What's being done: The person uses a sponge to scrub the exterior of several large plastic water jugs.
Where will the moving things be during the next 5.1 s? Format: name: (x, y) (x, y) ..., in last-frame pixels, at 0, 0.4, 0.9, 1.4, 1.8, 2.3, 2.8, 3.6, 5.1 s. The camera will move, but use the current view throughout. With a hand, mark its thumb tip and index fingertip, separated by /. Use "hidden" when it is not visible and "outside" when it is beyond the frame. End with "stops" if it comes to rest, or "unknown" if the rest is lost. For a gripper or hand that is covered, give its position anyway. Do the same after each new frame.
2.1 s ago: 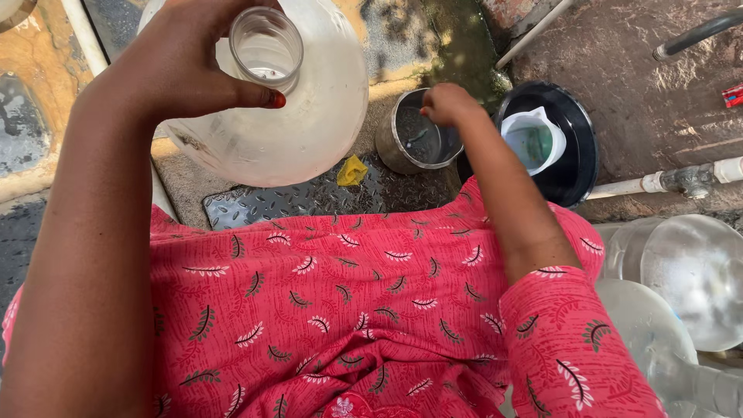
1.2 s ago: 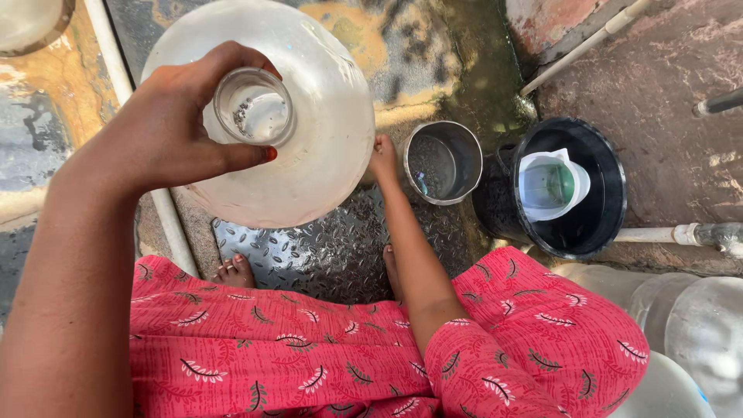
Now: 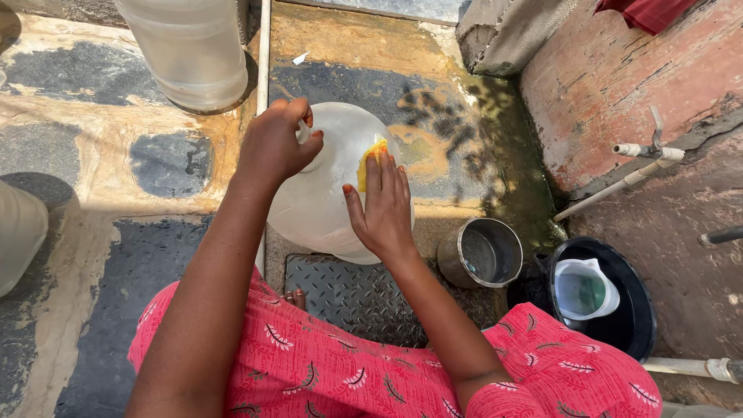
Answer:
large translucent plastic water jug: (337, 182) (345, 185) (332, 181) (337, 185) (337, 176) (322, 177) (313, 171) (325, 182) (325, 183)
yellow sponge: (371, 163) (350, 101) (380, 153) (405, 163) (395, 195) (418, 181) (385, 142) (428, 174) (421, 169)
left hand: (321, 139)/(305, 125) (326, 143)/(315, 131) (310, 138)/(297, 126) (316, 138)/(304, 126) (303, 130)/(285, 118) (274, 135)/(256, 122) (260, 129)/(237, 123) (258, 149)/(245, 139) (267, 124)/(240, 116)
right hand: (356, 191)/(377, 163) (352, 97)/(349, 98) (366, 191)/(372, 150) (385, 190)/(386, 149) (336, 232)/(360, 179) (399, 198)/(400, 182) (366, 197)/(363, 156) (408, 190)/(402, 186) (416, 175)/(395, 178)

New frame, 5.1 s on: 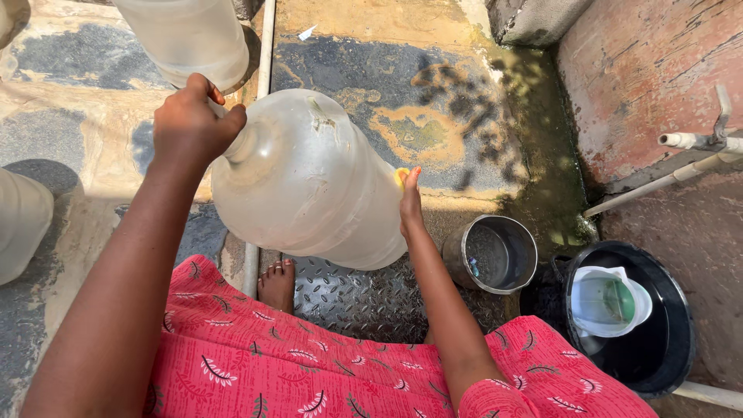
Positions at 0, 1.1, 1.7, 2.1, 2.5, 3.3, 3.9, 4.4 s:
large translucent plastic water jug: (311, 179) (314, 170) (308, 172) (305, 173) (320, 160) (318, 160) (306, 163) (310, 171)
yellow sponge: (402, 176) (387, 183) (350, 158) (411, 186) (374, 174) (366, 164) (355, 160) (343, 157)
left hand: (243, 113)/(214, 104) (259, 123)/(225, 105) (240, 130)/(208, 111) (238, 129)/(205, 114) (250, 120)/(216, 107) (252, 113)/(220, 99) (227, 117)/(193, 109) (238, 129)/(203, 106)
right hand: (420, 168)/(400, 168) (372, 208)/(389, 179) (360, 202)/(355, 155) (422, 184)/(416, 180) (370, 206)/(381, 170) (360, 209)/(370, 167) (431, 208)/(399, 208) (351, 199)/(345, 157)

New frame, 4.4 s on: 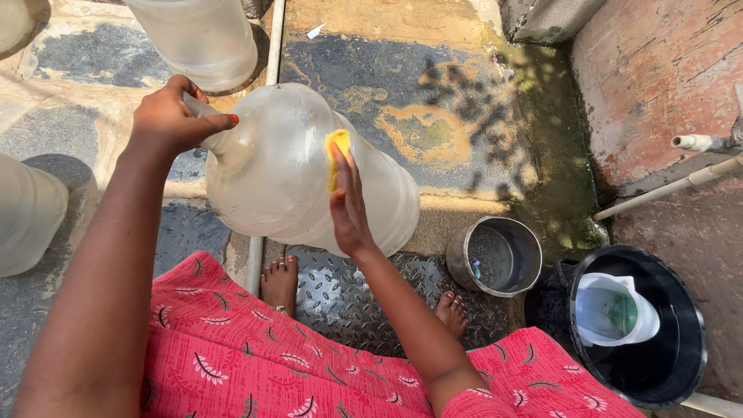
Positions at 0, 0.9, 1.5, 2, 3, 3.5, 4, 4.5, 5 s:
large translucent plastic water jug: (305, 170) (321, 170) (320, 177) (316, 160) (289, 160) (299, 161) (304, 162) (306, 158) (302, 167)
yellow sponge: (337, 156) (272, 214) (302, 160) (307, 164) (408, 175) (376, 178) (412, 234) (327, 153) (368, 159)
left hand: (232, 126)/(198, 103) (269, 111)/(239, 100) (280, 122)/(256, 109) (259, 102)/(241, 102) (184, 116)/(175, 119) (204, 112)/(191, 111) (208, 106)/(194, 103) stops
right hand: (342, 200)/(340, 156) (258, 269)/(266, 212) (278, 208)/(299, 150) (269, 226)/(301, 167) (403, 179)/(410, 166) (355, 202)/(380, 175) (449, 215)/(408, 212) (335, 210)/(328, 158) (380, 176)/(374, 148)

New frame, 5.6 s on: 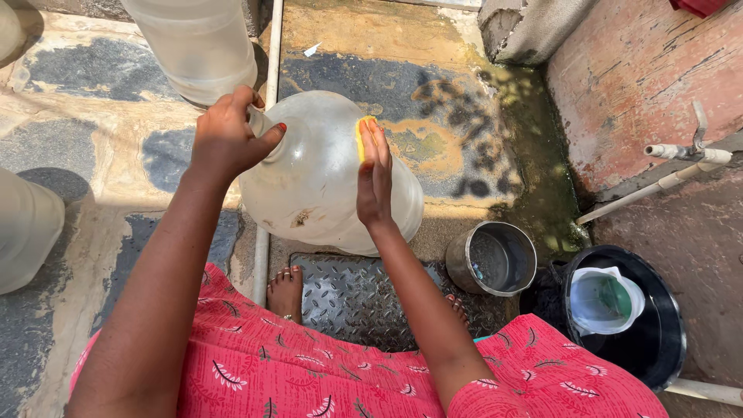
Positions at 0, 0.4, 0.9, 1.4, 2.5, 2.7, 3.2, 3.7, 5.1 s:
large translucent plastic water jug: (329, 172) (314, 179) (321, 186) (321, 187) (290, 175) (288, 174) (281, 174) (275, 172) (290, 178)
yellow sponge: (365, 136) (330, 150) (298, 156) (265, 211) (400, 205) (381, 182) (393, 244) (397, 222) (373, 209)
left hand: (279, 135)/(255, 111) (278, 129)/(249, 116) (284, 125)/(249, 113) (280, 115)/(249, 111) (208, 116)/(188, 102) (206, 121)/(187, 110) (187, 121)/(175, 123) (186, 121)/(178, 135) (210, 120)/(177, 112)
right hand: (364, 167)/(363, 128) (305, 214)/(316, 154) (252, 226)/(295, 153) (238, 285)/(246, 215) (400, 206)/(402, 198) (389, 198)/(380, 175) (407, 224)/(384, 232) (418, 217)/(404, 212) (373, 210)/(379, 193)

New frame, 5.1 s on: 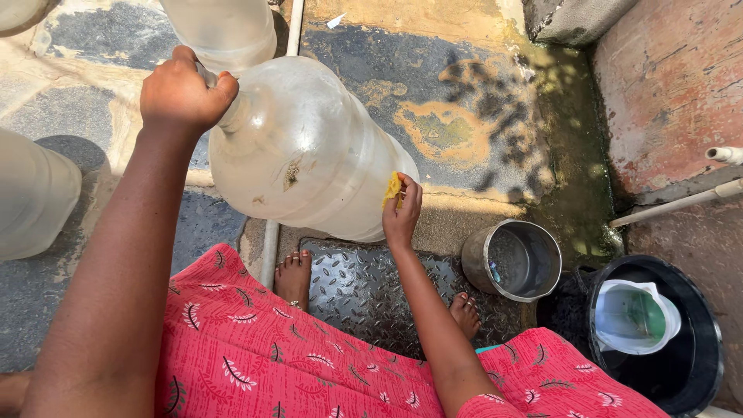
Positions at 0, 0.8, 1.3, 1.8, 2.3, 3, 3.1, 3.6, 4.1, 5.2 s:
large translucent plastic water jug: (308, 149) (302, 147) (282, 143) (292, 149) (296, 143) (303, 140) (301, 137) (313, 151) (332, 152) (308, 151)
yellow sponge: (394, 188) (413, 183) (400, 173) (387, 167) (370, 160) (375, 165) (348, 169) (354, 115) (357, 125) (416, 183)
left hand: (226, 81)/(193, 69) (203, 87)/(197, 85) (176, 84)/(168, 87) (178, 93)/(170, 92) (192, 81)/(174, 82) (223, 88)/(190, 74) (225, 86)/(189, 68) (251, 89)/(218, 74) (298, 95)/(264, 72) (232, 104)/(209, 94)
right hand: (394, 189)/(401, 171) (406, 186)/(417, 173) (389, 181)/(405, 164) (442, 208)/(398, 202) (372, 181)/(378, 149) (360, 191)/(373, 157) (326, 216)/(347, 166) (364, 146)/(362, 98) (325, 156)/(352, 109) (416, 186)/(422, 180)

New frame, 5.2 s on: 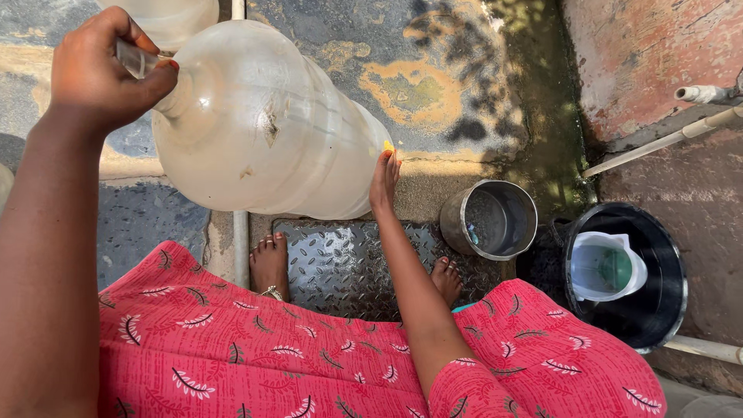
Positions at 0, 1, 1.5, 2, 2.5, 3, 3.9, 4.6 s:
large translucent plastic water jug: (265, 124) (253, 125) (248, 130) (253, 129) (255, 127) (278, 123) (286, 124) (287, 121)
yellow sponge: (388, 149) (382, 177) (376, 157) (368, 134) (395, 152) (324, 136) (337, 81) (293, 77)
left hand: (166, 78)/(136, 68) (136, 75)/(122, 78) (130, 84)/(115, 85) (136, 83)/(119, 81) (124, 69)/(104, 65) (173, 64)/(134, 55) (217, 82)/(175, 55) (237, 72)/(188, 40)
right hand: (388, 152)/(394, 145) (369, 193)/(390, 171) (413, 175)/(373, 173) (361, 153)/(366, 125) (375, 167)/(396, 145) (302, 202)/(320, 133) (343, 124)/(331, 78) (257, 141)/(282, 79)

